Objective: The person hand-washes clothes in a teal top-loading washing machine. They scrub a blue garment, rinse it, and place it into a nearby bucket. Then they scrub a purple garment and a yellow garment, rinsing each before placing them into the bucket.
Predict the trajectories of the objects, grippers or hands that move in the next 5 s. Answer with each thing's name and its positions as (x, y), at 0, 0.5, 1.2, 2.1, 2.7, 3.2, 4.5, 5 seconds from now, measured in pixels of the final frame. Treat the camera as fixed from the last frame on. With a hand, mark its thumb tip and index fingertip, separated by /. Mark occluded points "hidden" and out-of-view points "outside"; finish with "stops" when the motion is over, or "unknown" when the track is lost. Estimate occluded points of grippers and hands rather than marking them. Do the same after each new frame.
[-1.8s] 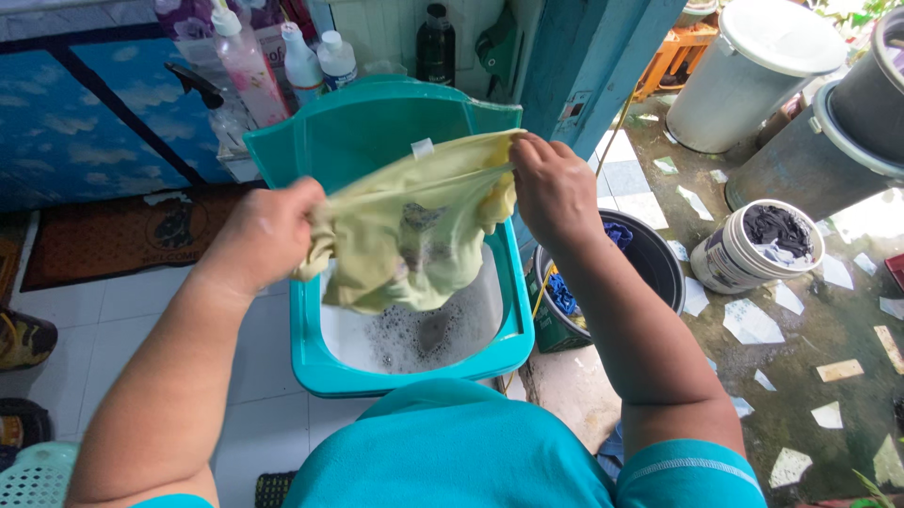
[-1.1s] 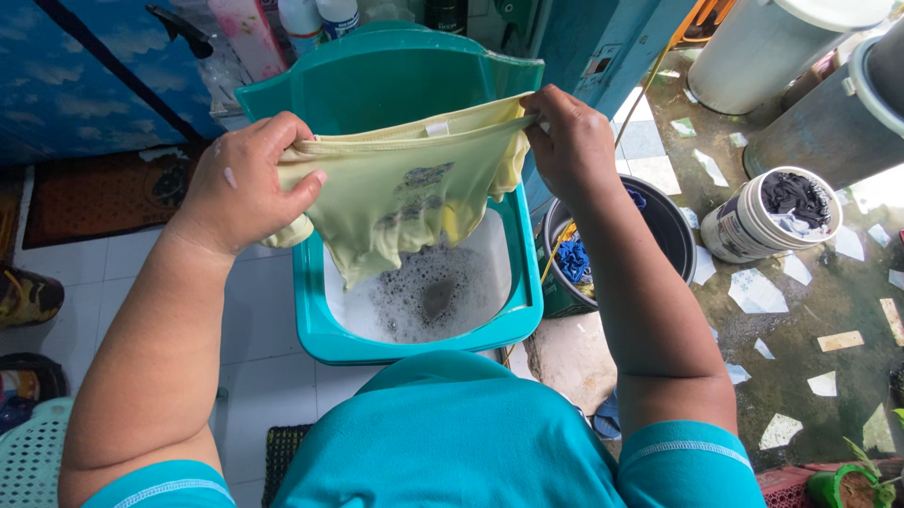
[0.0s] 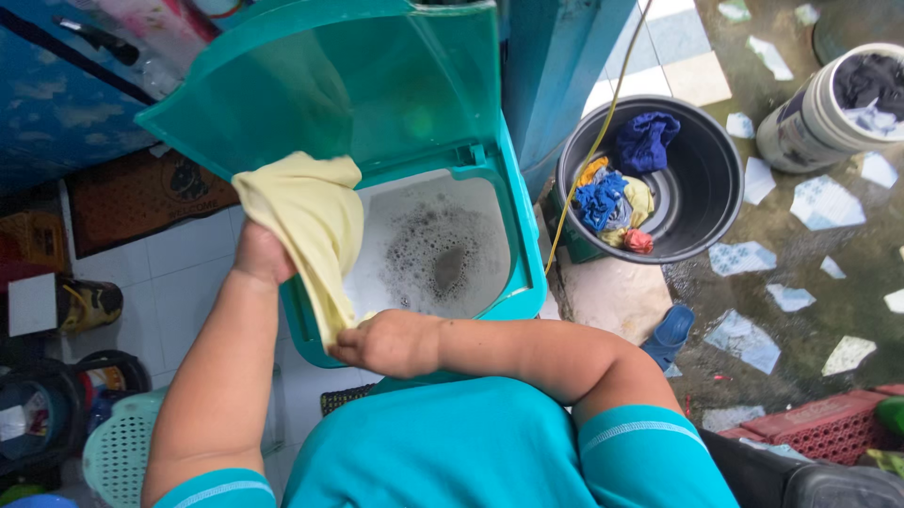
pale yellow shirt: (311, 226) (337, 223) (394, 267) (413, 269) (424, 261) (429, 257) (411, 284) (413, 257)
left hand: (269, 175)/(315, 166) (244, 167)/(292, 144) (351, 251)/(341, 225) (408, 290)/(401, 276) (419, 290)/(412, 274) (411, 304)/(412, 278) (403, 277)/(422, 253) (416, 260)/(423, 231)
right hand: (369, 360)/(335, 350) (348, 372)/(310, 358) (438, 258)/(434, 255) (427, 249)/(425, 248) (469, 269)/(470, 262) (472, 259)/(472, 250) (446, 200)/(437, 189) (421, 221)/(421, 205)

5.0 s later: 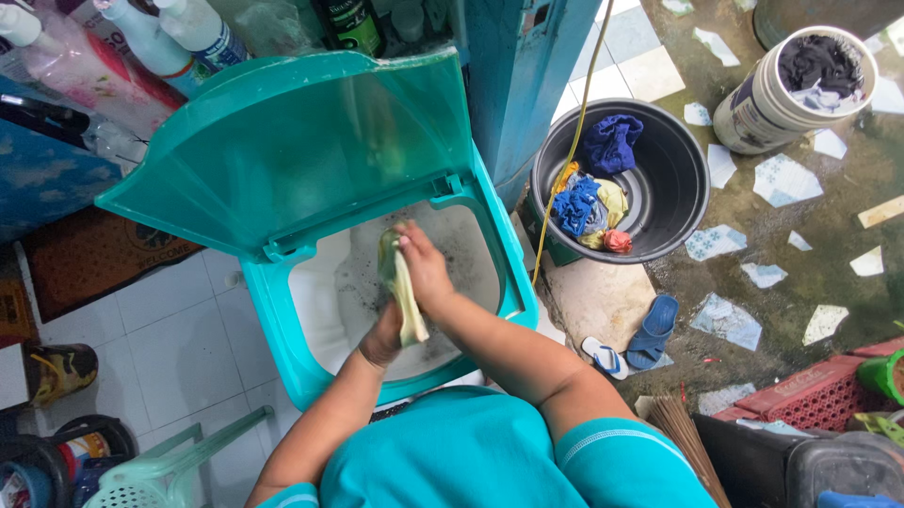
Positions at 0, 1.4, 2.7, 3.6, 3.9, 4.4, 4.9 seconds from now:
pale yellow shirt: (401, 285) (370, 284) (391, 271) (396, 295) (384, 287) (375, 282) (381, 270)
left hand: (404, 290)/(407, 258) (391, 291)/(378, 256) (389, 284)/(398, 248) (362, 315)/(396, 272) (352, 325)/(378, 293) (388, 279)/(393, 265) (351, 266)/(361, 255)
right hand: (404, 248)/(403, 231) (377, 297)/(371, 267) (392, 277)/(386, 262) (420, 259)/(416, 252) (437, 215)/(439, 214) (396, 331)/(404, 317) (403, 323)/(405, 314)

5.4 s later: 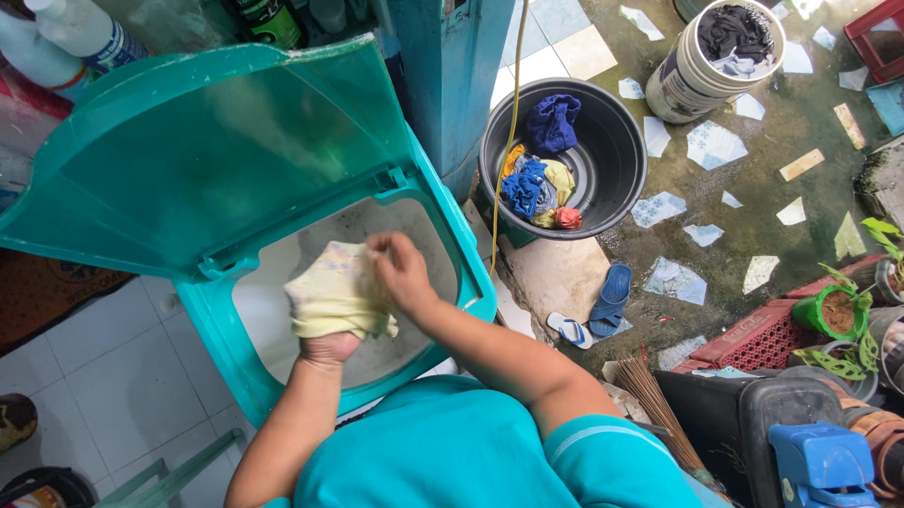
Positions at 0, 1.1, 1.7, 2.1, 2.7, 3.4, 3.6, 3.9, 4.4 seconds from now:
pale yellow shirt: (339, 291) (347, 296) (358, 315) (351, 336) (362, 337) (300, 343) (360, 296) (392, 296) (370, 296)
small white scrub brush: hidden hidden hidden (330, 258) (271, 249) stops
left hand: (304, 282)/(347, 259) (360, 284)/(363, 257) (356, 301)/(365, 281) (340, 321)/(356, 306) (361, 329)/(368, 316) (234, 333)/(288, 304) (330, 292)/(359, 284) (370, 288)/(386, 289) (344, 309)/(332, 287)
right hand: (369, 261)/(365, 246) (352, 269)/(343, 269) (360, 262)/(358, 261) (335, 233)/(342, 235) (299, 240)/(323, 227) (367, 295)/(362, 290) (345, 305)/(341, 280) (355, 293)/(359, 280) (388, 262)/(383, 241)

